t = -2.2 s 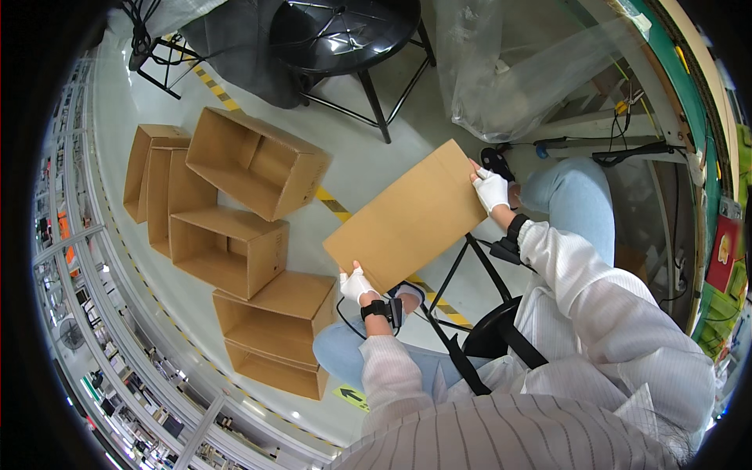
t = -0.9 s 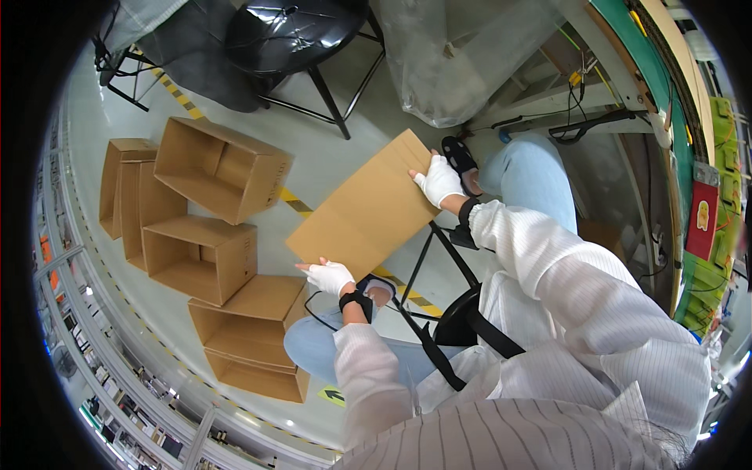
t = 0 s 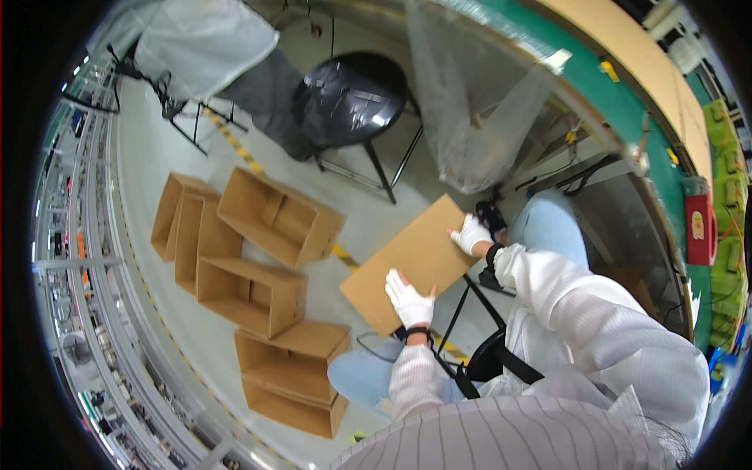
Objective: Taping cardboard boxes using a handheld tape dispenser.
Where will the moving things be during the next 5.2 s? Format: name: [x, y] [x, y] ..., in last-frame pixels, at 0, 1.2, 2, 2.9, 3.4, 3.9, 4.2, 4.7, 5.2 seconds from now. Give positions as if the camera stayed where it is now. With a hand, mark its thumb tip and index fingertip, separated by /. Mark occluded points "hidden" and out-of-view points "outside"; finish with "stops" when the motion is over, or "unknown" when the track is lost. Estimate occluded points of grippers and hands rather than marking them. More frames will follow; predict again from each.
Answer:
closed brown cardboard box: [410, 264] [414, 256] [414, 273] [431, 240] [425, 256] [422, 266] [419, 268] [420, 270] [426, 265]
red handheld tape dispenser: [699, 224] [719, 229] [327, 325] [348, 316] [356, 310] [349, 330] [346, 321] [359, 321] [360, 317]
left hand: [433, 287]/[397, 272] [432, 283]/[392, 262] [445, 281]/[404, 263] [458, 246]/[434, 230] [461, 257]/[430, 239] [456, 266]/[424, 250] [453, 267]/[418, 251] [456, 265]/[429, 254] [459, 263]/[431, 251]
right hand: [448, 232]/[468, 213] [731, 254]/[726, 239] [331, 333]/[321, 320] [350, 327]/[346, 314] [351, 326]/[348, 306] [342, 345]/[339, 324] [338, 337]/[338, 319] [352, 337]/[348, 318] [353, 331]/[349, 312]

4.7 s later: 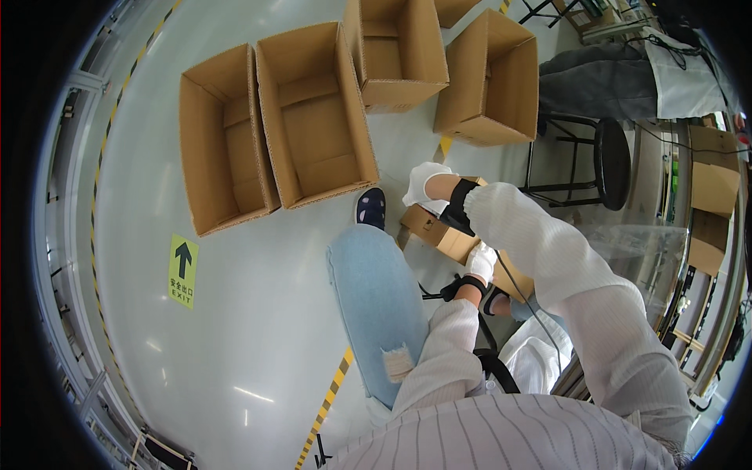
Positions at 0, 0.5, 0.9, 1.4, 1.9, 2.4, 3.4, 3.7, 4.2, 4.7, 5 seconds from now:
closed brown cardboard box: [469, 243] [474, 248] [474, 236] [472, 234] [485, 243] [485, 236] [502, 246] [497, 245] [480, 213] [490, 222] [493, 222]
red handheld tape dispenser: [425, 204] [437, 207] [454, 211] [506, 240] [501, 246] [501, 245] [552, 285] [551, 287] [532, 272] [539, 289] [542, 296]
left hand: [492, 277]/[492, 248] [493, 279]/[492, 249] [488, 279]/[493, 241] [487, 278]/[475, 248] [481, 277]/[482, 247] [457, 190]/[429, 175] [495, 243]/[508, 223] [505, 296]/[522, 272] [465, 265]/[488, 248] [495, 237]/[509, 216] [496, 231]/[511, 212]
right hand: [406, 203]/[420, 188] [422, 204]/[432, 190] [458, 227]/[459, 209] [516, 272]/[512, 243] [503, 260]/[501, 243] [498, 262]/[499, 249] [549, 304]/[550, 293] [548, 305]/[550, 293] [525, 294]/[527, 278] [534, 316]/[536, 298] [537, 319]/[538, 304]

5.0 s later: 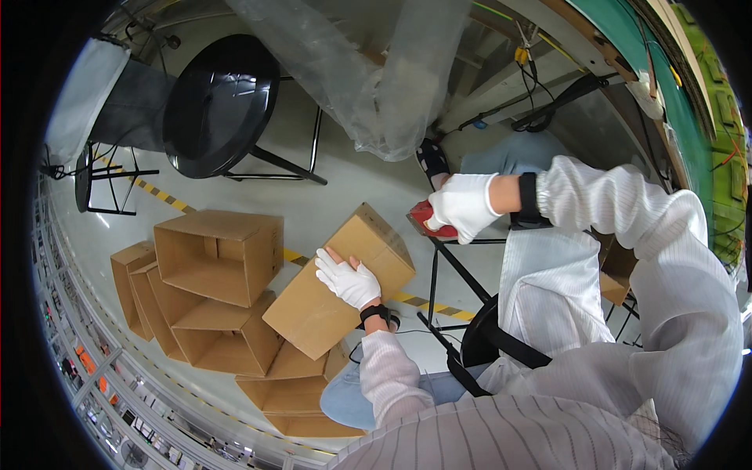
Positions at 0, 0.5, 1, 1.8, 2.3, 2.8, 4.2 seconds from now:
closed brown cardboard box: [340, 280] [342, 279] [343, 279] [332, 290] [334, 278] [347, 241] [321, 247]
red handheld tape dispenser: [431, 220] [403, 222] [433, 208] [396, 203] [434, 197] [412, 192] [424, 300]
left hand: [353, 259]/[327, 249] [401, 268]/[400, 248] [402, 267]/[398, 254] [373, 257]/[332, 272] [413, 262]/[379, 251] [420, 276]/[407, 250] [400, 288]/[400, 288]
right hand: [463, 236]/[442, 226] [420, 253]/[410, 247] [416, 237]/[418, 233] [408, 230]/[400, 209] [453, 227]/[439, 194] [429, 217]/[418, 191] [470, 307]/[440, 298]

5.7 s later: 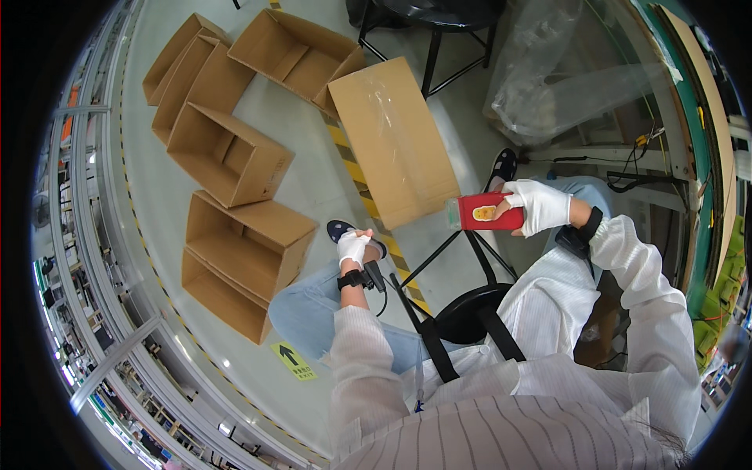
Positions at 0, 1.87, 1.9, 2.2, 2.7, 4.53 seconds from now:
red handheld tape dispenser: [485, 213] [497, 193] [498, 193] [497, 192] [491, 192] [494, 186]
left hand: [372, 230]/[369, 233] [369, 231]/[365, 240] [368, 231]/[365, 240] [371, 230]/[367, 238] [371, 228]/[369, 238] [455, 223]/[463, 192]
right hand: [518, 237]/[500, 217] [526, 207]/[509, 194] [526, 207]/[508, 194] [524, 206]/[507, 193] [519, 206]/[503, 193] [507, 206]/[496, 200]

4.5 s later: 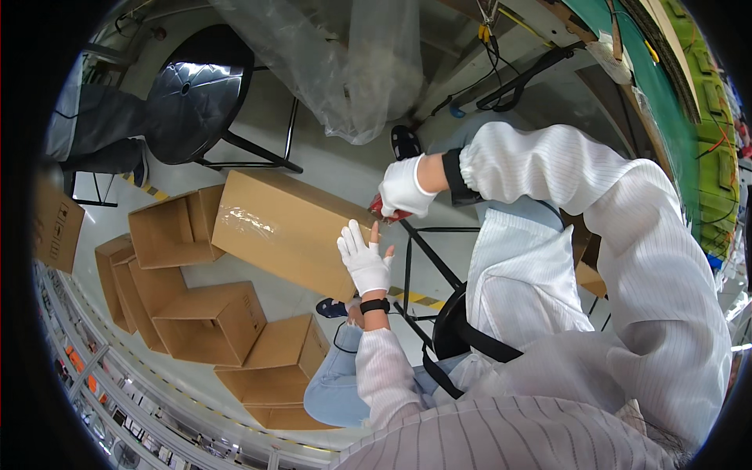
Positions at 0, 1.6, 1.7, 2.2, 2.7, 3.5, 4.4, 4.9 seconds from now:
closed brown cardboard box: [296, 233] [295, 223] [295, 223] [295, 223] [297, 230] [346, 272] stops
red handheld tape dispenser: [388, 206] [700, 153] stops
left hand: [392, 248]/[375, 221] [320, 278]/[299, 271] [300, 280]/[288, 275] [312, 295]/[317, 299] [318, 296]/[339, 296] [271, 315]/[276, 297] [281, 303]/[280, 297] [280, 298]/[277, 297]
right hand: [414, 210]/[401, 213] [690, 210]/[707, 204] [680, 198]/[697, 185] [463, 228]/[438, 222] [364, 231]/[374, 225] [314, 242]/[311, 208] [315, 208]/[321, 207] [312, 217]/[320, 210]

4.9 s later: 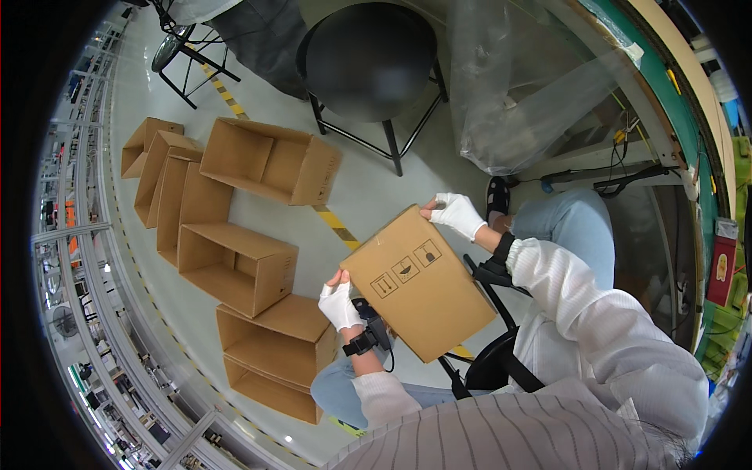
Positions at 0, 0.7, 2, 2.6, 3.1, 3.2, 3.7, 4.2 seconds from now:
left hand: [345, 272]/[340, 271] [352, 274]/[343, 248] [354, 287]/[360, 272] [373, 249]/[359, 243] [363, 249]/[357, 238] [363, 254]/[357, 239] [342, 267]/[332, 248] [407, 288]/[356, 264]
right hand: [421, 215]/[426, 213] [420, 219]/[400, 208] [412, 226]/[391, 208] [382, 236]/[388, 220] [384, 228]/[386, 217] [390, 226]/[385, 215] [407, 209]/[399, 203] [429, 214]/[437, 186]

